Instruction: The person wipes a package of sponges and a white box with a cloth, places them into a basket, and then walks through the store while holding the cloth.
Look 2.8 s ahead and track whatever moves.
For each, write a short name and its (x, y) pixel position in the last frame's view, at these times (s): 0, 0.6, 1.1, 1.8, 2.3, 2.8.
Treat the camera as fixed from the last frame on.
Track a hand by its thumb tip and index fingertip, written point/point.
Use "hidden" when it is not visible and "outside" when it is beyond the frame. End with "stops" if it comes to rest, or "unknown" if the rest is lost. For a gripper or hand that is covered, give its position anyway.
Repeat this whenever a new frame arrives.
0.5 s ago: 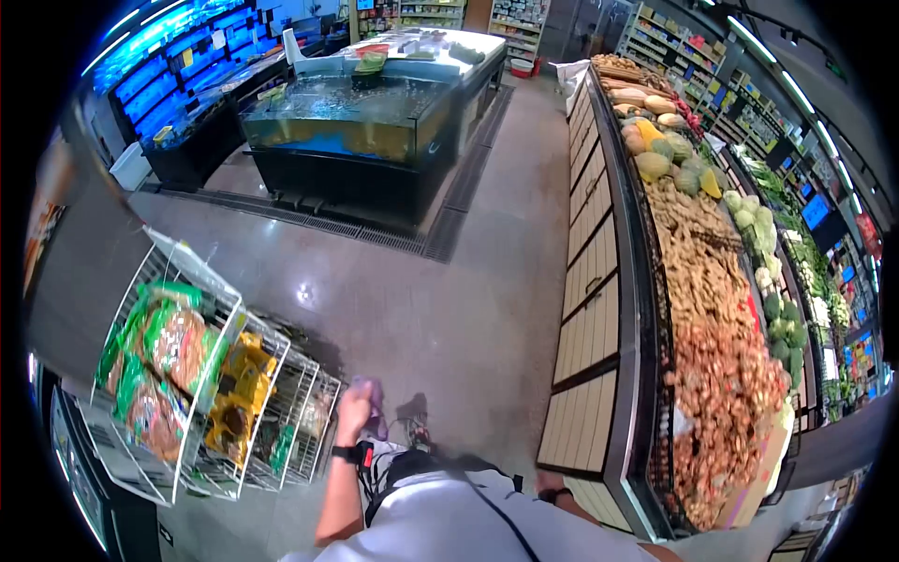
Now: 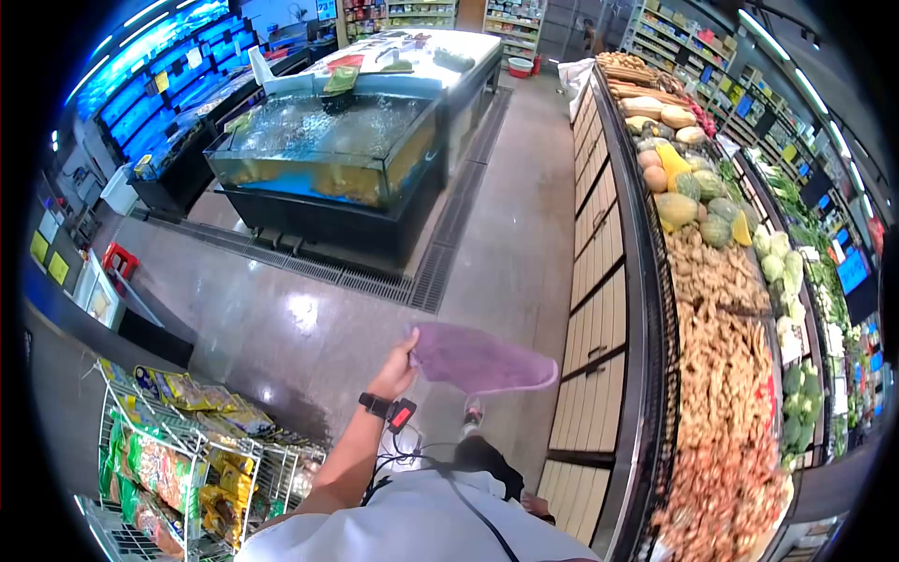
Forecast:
purple cloth: (478, 361) (434, 257) (485, 160) (518, 109) (503, 118) (527, 71)
left hand: (415, 328)/(431, 332) (433, 238)/(427, 254) (456, 157)/(464, 161) (492, 104)/(497, 107) (499, 107)/(498, 114) (527, 67)/(525, 72)
right hand: (527, 495)/(522, 496) (572, 338)/(571, 344) (593, 292)/(592, 294) (580, 217)/(581, 217) (584, 172)/(584, 175) (585, 138)/(584, 138)

